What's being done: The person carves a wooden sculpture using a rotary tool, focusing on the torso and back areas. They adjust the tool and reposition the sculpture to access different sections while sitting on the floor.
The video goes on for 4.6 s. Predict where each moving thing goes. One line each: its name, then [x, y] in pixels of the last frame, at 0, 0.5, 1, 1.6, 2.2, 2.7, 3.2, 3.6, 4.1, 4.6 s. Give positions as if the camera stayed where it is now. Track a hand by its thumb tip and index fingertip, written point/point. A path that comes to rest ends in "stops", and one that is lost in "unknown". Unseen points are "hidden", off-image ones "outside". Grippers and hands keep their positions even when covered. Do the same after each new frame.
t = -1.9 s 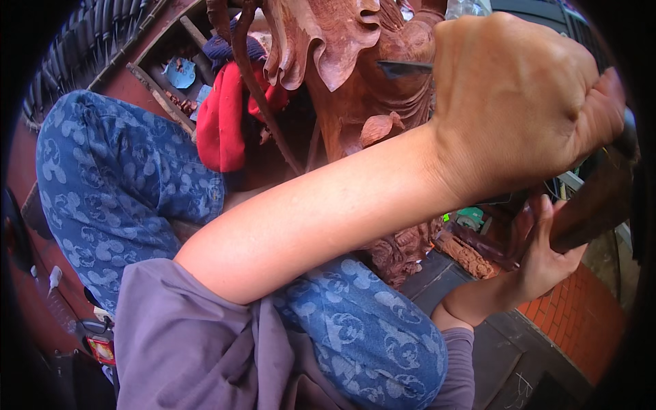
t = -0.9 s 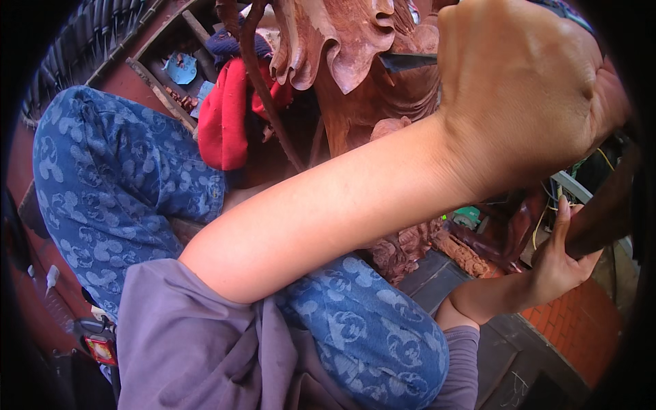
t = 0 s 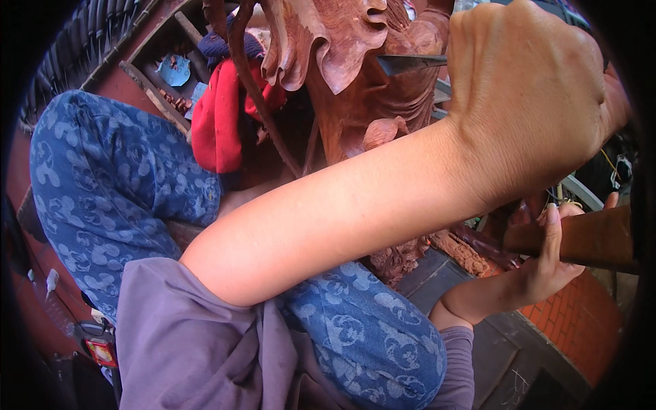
metal carving chisel: [433, 61] [415, 70] [435, 73] [421, 78] [433, 86] [420, 71] [440, 231] [329, 314] [216, 230] [222, 211]
long wooden mallet: [586, 237] [599, 210] [587, 240] [599, 224] [591, 241] [592, 244] [588, 236] [493, 181] [468, 159] [424, 113]
left hand: [600, 85]/[568, 90] [607, 97]/[564, 99] [609, 103]/[571, 104] [611, 112]/[566, 117] [610, 140]/[571, 139] [613, 108]/[567, 113] [553, 297]/[534, 264] [357, 342]/[341, 303] [236, 258]/[221, 215] [231, 235]/[220, 201]
right hand: [552, 205]/[605, 195] [558, 198]/[570, 203] [548, 209]/[601, 200] [555, 209]/[593, 204] [549, 214]/[590, 207] [556, 204]/[584, 201] [540, 205]/[573, 188] [476, 186]/[500, 183] [449, 172]/[474, 172] [418, 129]/[427, 112]

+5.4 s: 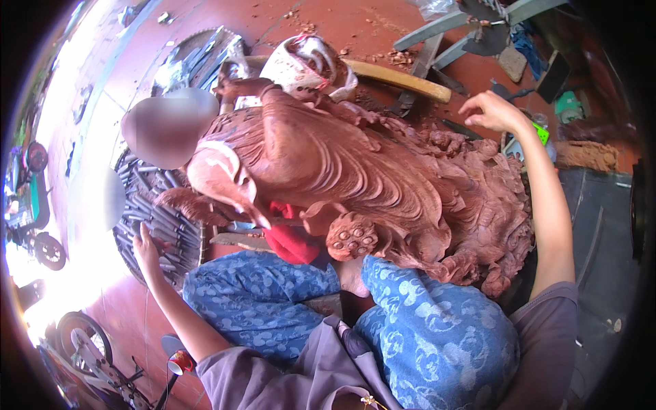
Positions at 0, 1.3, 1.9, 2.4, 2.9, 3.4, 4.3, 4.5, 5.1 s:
dark green corded rotary tool: hidden [446, 121] [457, 125] [596, 118] [400, 323] [170, 286] [464, 281] [457, 288] [399, 280]
left hand: [140, 223]/[147, 232] [166, 232]/[155, 235] [162, 233]/[150, 235] [123, 277]/[129, 260] [301, 326]/[347, 283] [140, 273]/[136, 245] [417, 242]/[477, 223] [399, 242]/[456, 239] [361, 249]/[414, 246]
right hand: [469, 123]/[462, 112] [463, 132]/[459, 128] [471, 131]/[459, 121] [591, 155]/[594, 129] [463, 330]/[458, 297] [527, 185]/[535, 185] [447, 340]/[457, 300] [421, 284]/[415, 245] [381, 250]/[374, 225]

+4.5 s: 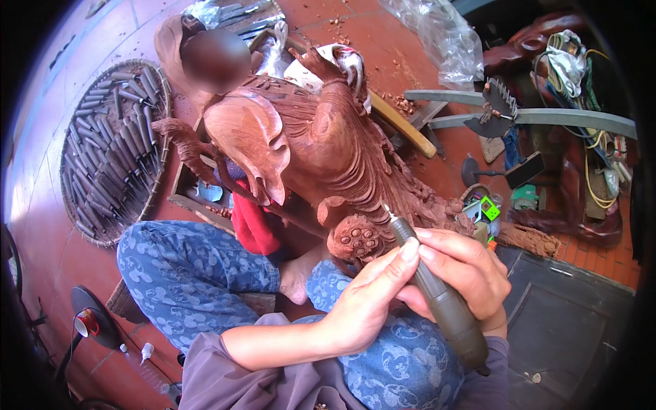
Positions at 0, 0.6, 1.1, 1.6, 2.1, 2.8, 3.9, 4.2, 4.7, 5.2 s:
dark green corded rotary tool: [439, 292] [399, 277] [395, 272] [396, 268] [398, 270] [437, 283] [400, 270] [398, 267] [436, 277] [458, 241]
left hand: [402, 246]/[440, 257] [378, 242]/[409, 254] [369, 226]/[408, 252] [369, 222]/[409, 249] [367, 221]/[405, 246] [413, 309]/[407, 292] [383, 290]/[427, 285] [381, 287]/[426, 283] [442, 308]/[485, 295] [490, 285]/[519, 248]
right hand: [404, 288]/[421, 250] [385, 249]/[391, 226] [380, 240]/[382, 216] [382, 237]/[383, 211] [382, 242]/[382, 215] [404, 261]/[426, 233] [375, 239]/[383, 213] [376, 238]/[381, 210] [415, 257]/[421, 233] [400, 216]/[421, 192]

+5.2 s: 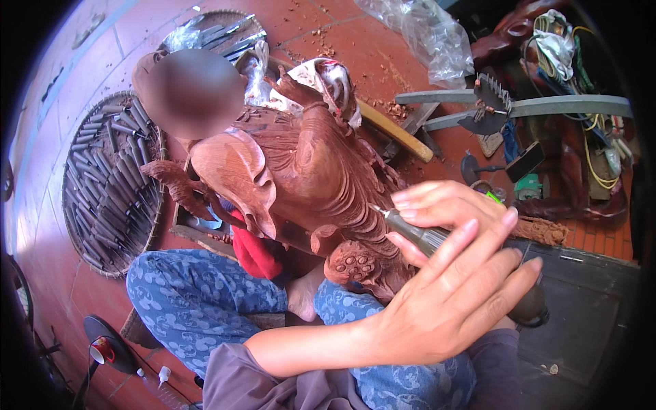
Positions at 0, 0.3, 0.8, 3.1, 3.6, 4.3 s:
dark green corded rotary tool: [456, 258] [459, 219] [453, 197] [478, 302] [471, 279] [467, 274]
left hand: [491, 299]/[521, 259] [503, 253]/[523, 203] [507, 210]/[516, 163] [408, 361]/[423, 348] [414, 353]/[430, 340] [406, 344]/[423, 332]
right hand: [395, 236]/[414, 212] [386, 220]/[400, 198] [386, 227]/[397, 207] [435, 279]/[453, 274] [419, 263]/[436, 258] [414, 258]/[428, 251]

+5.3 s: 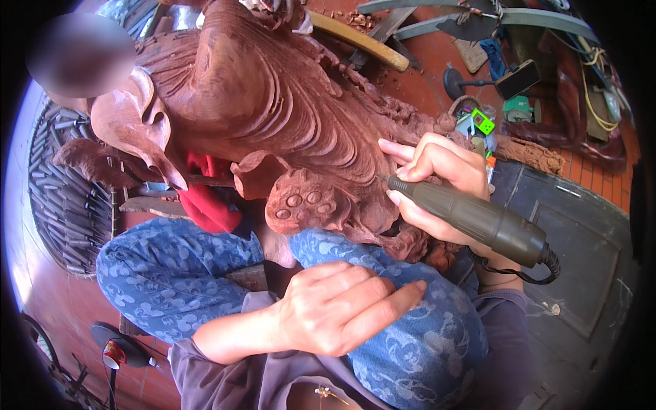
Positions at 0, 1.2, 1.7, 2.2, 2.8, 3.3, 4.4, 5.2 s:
dark green corded rotary tool: [467, 216] [495, 218] [435, 190] [439, 186] [484, 201] [484, 210] [420, 187] [416, 194]
left hand: [387, 300]/[413, 282] [515, 294]/[538, 270] [457, 268]/[496, 252] [457, 267]/[489, 244] [462, 247]/[480, 239] [473, 242]/[463, 190] [428, 194]/[421, 164] [421, 204]/[408, 160]
right hand: [398, 189]/[420, 185] [448, 177]/[485, 170] [475, 174]/[484, 176] [460, 165]/[468, 167] [511, 192]/[474, 180] [515, 204]/[466, 195] [494, 141]/[505, 113] [487, 80]/[513, 87]

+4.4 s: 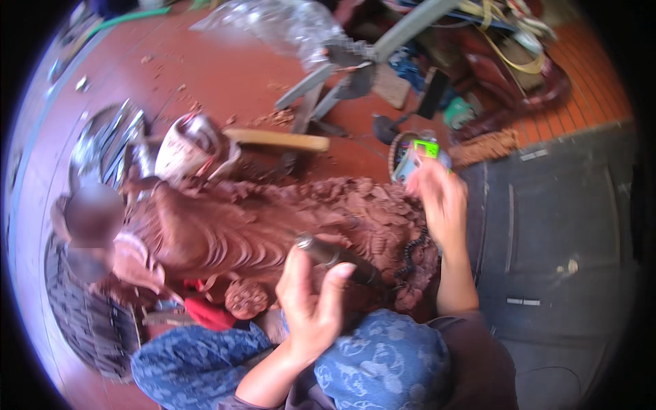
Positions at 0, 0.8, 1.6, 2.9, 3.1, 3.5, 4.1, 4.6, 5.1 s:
dark green corded rotary tool: [338, 259] [335, 266] [334, 267] [334, 271] [335, 270] [335, 270] [332, 269] [325, 258] [297, 300]
black smartphone: [432, 93] [432, 93] [437, 97] [434, 99] [440, 99] [435, 100] [437, 101] [460, 104] [460, 104]
left hand: [347, 261]/[333, 242] [340, 272]/[323, 244] [342, 275]/[322, 246] [345, 281]/[325, 252] [346, 281]/[324, 251] [347, 279]/[327, 253] [341, 276]/[323, 251] [326, 266]/[311, 237] [352, 277]/[310, 303]
right hand: [409, 184]/[415, 151] [414, 115]/[440, 106] [415, 110]/[446, 109] [405, 106]/[444, 112] [410, 102]/[452, 108] [411, 100]/[450, 103] [417, 100]/[450, 99] [348, 294]/[334, 254] [325, 290]/[327, 269]

